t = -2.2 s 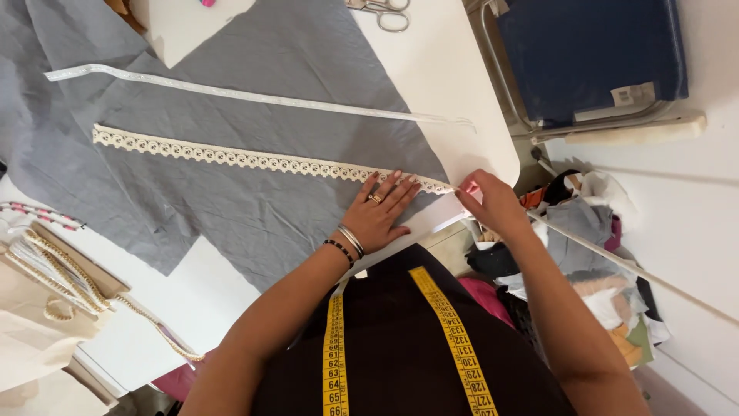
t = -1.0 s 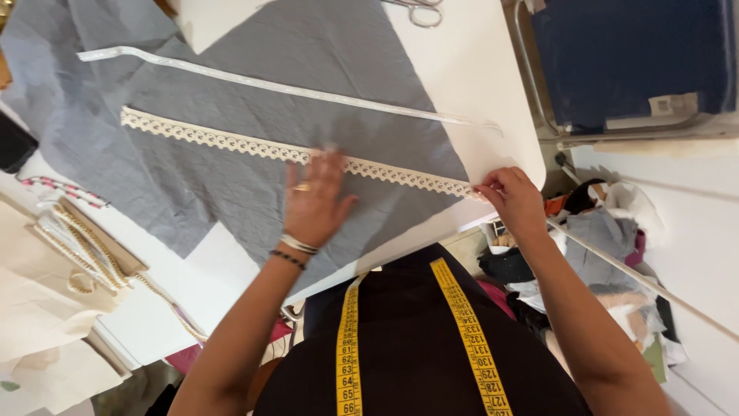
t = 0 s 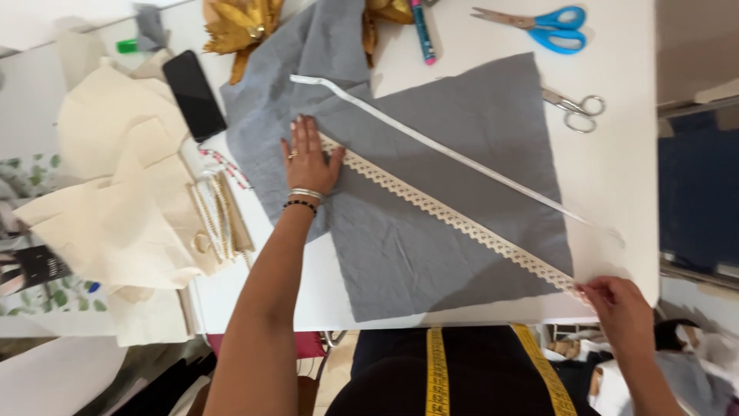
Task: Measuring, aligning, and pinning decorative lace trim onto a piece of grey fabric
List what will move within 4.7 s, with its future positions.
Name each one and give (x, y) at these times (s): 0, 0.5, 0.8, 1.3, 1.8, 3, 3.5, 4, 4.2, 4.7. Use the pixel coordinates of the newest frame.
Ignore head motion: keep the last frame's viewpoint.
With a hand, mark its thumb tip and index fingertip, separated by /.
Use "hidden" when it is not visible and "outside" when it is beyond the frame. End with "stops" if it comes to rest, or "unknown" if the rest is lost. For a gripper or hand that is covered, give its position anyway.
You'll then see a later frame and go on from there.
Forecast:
cream lace trim: (441, 213) (443, 213) (438, 211) (413, 195) (415, 196) (409, 185) (428, 186) (412, 191) (419, 195) (428, 203)
left hand: (341, 148)/(309, 120) (341, 148)/(308, 120) (339, 145)/(305, 118) (543, 319)/(565, 286) (546, 329)/(571, 285) (541, 323)/(572, 280) (548, 317)/(580, 276) (541, 317)/(576, 278) (542, 318)/(578, 281) (524, 303)/(553, 275)

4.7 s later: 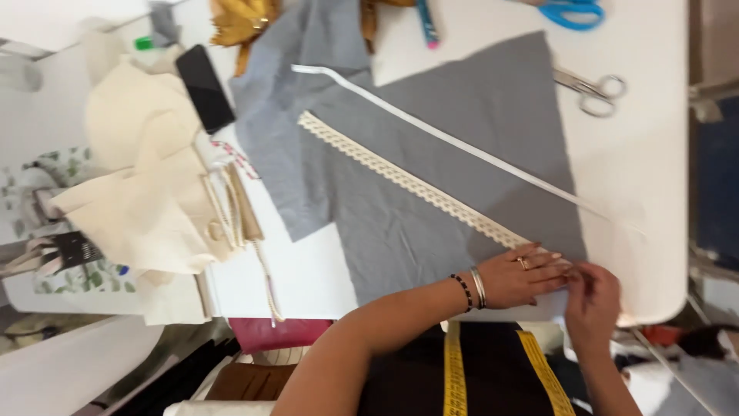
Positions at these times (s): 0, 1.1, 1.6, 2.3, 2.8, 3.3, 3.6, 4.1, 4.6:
cream lace trim: (433, 196) (417, 186) (420, 191) (428, 196) (460, 210) (468, 211) (465, 207) (440, 197) (431, 193)
square of grey fabric: (456, 179) (456, 179) (456, 179) (439, 177) (461, 189) (455, 182) stops
loose grey fabric scrap: (294, 98) (294, 98) (294, 98) (294, 98) (270, 113) (278, 99) (245, 100) (238, 108) (238, 108)
left hand: (531, 302)/(562, 274) (319, 127)/(307, 108) (317, 126)/(308, 116) (324, 130)/(312, 124) (281, 132)/(271, 107) (257, 99)/(256, 99) (222, 84)/(220, 81) (350, 173)/(347, 146) (316, 142)/(300, 117)
right hand: (579, 275)/(579, 265) (557, 265)/(586, 260) (553, 278)/(577, 279) (574, 277)/(599, 279) (593, 285)/(616, 290) (596, 284)/(617, 287) (590, 282)/(610, 286) stops

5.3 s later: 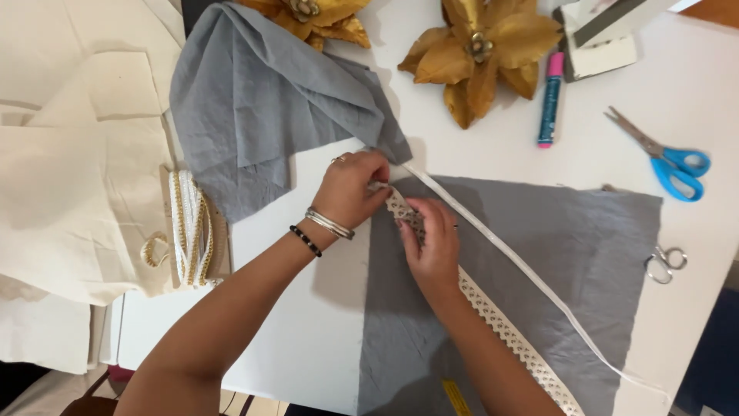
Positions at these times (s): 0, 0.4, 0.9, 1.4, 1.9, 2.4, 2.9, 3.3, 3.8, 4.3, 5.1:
cream lace trim: (485, 310) (479, 298) (485, 297) (483, 296) (479, 291) (473, 285) (482, 292) (482, 303) (473, 309) (458, 289) hidden
loose grey fabric scrap: (271, 104) (271, 104) (271, 104) (271, 104) (271, 104) (271, 104) (271, 104) (271, 104) (271, 104) (271, 104) (309, 62)
left hand: (388, 190)/(387, 173) (382, 204)/(389, 190) (383, 190)/(375, 181) (382, 181)/(375, 167) (379, 178)/(375, 169) (378, 171)/(375, 161) (407, 237)/(403, 185) (401, 230)/(395, 182) (400, 220)/(394, 174) (398, 226)/(396, 178) (394, 225)/(394, 186)
right hand: (403, 218)/(410, 195) (395, 214)/(399, 210) (394, 207)/(400, 201) (399, 211)/(398, 200) (395, 227)/(391, 206) (373, 250)/(395, 200) (384, 242)/(397, 204) (385, 276)/(408, 229) (394, 286)/(413, 238) (338, 239)/(331, 221) (352, 63)/(359, 50)

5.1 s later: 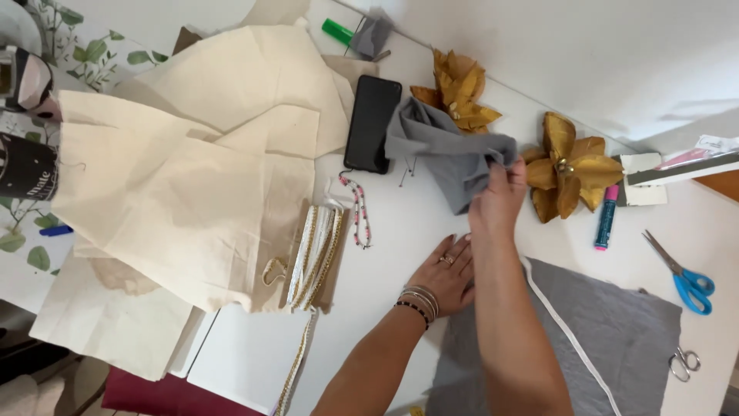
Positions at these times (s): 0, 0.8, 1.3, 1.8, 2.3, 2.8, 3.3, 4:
cream lace trim: hidden (522, 344) (524, 346) (522, 345) (504, 321) (537, 356) (576, 397) (570, 379)
loose grey fabric scrap: (450, 150) (455, 169) (518, 117) (220, 121) (219, 165) stops
green-headed sewing pin: hidden hidden hidden hidden (431, 162) (432, 162) (525, 295) (510, 274)
left hand: (477, 290)/(478, 257) (482, 288)/(484, 248) (482, 290)/(484, 248) (480, 289)/(483, 247) (484, 290)/(481, 258) (482, 289)/(479, 261) (481, 267)/(487, 251) (472, 256)/(470, 242)
right hand: (489, 160)/(500, 153) (413, 181)/(417, 108) (592, 113)/(601, 85) (364, 9)/(387, 41) (439, 184)/(440, 162) (438, 169)/(442, 167) (538, 295)/(531, 287) (517, 276)/(513, 270)

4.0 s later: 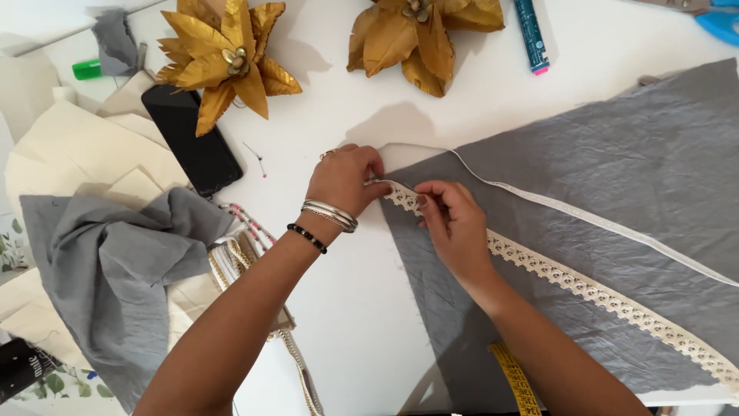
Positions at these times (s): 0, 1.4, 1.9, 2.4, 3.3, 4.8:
cream lace trim: (554, 273) (555, 270) (555, 269) (560, 271) (557, 271) (510, 237)
green-headed sewing pin: (417, 196) (412, 200) (410, 197) (408, 193) (400, 191) hidden
left hand: (389, 188)/(376, 176) (387, 193)/(388, 175) (392, 186)/(397, 177) (395, 193)/(399, 181) (389, 182)/(388, 159) (406, 247)/(396, 187)
right hand: (426, 195)/(419, 189) (419, 204)/(416, 200) (419, 203)/(414, 198) (418, 198)/(414, 194) (412, 198)/(421, 183) (266, 170)/(260, 171)

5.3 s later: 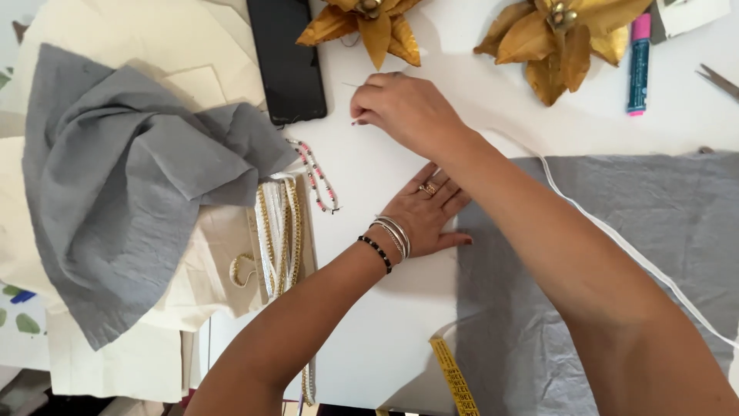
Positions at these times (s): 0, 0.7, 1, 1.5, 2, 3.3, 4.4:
cream lace trim: (562, 271) (586, 295) (581, 284) (589, 296) (589, 296) (543, 286) (581, 309)
left hand: (471, 239)/(473, 186) (470, 210)/(486, 187) (447, 218)/(452, 175) (335, 137)/(335, 127) (409, 241)/(415, 239) (584, 355)/(592, 303) (580, 348)/(581, 300)
right hand: (359, 118)/(360, 117) (341, 166)/(346, 162) (470, 232)/(474, 228) (500, 285)/(502, 283) (499, 329)/(500, 307) outside outside

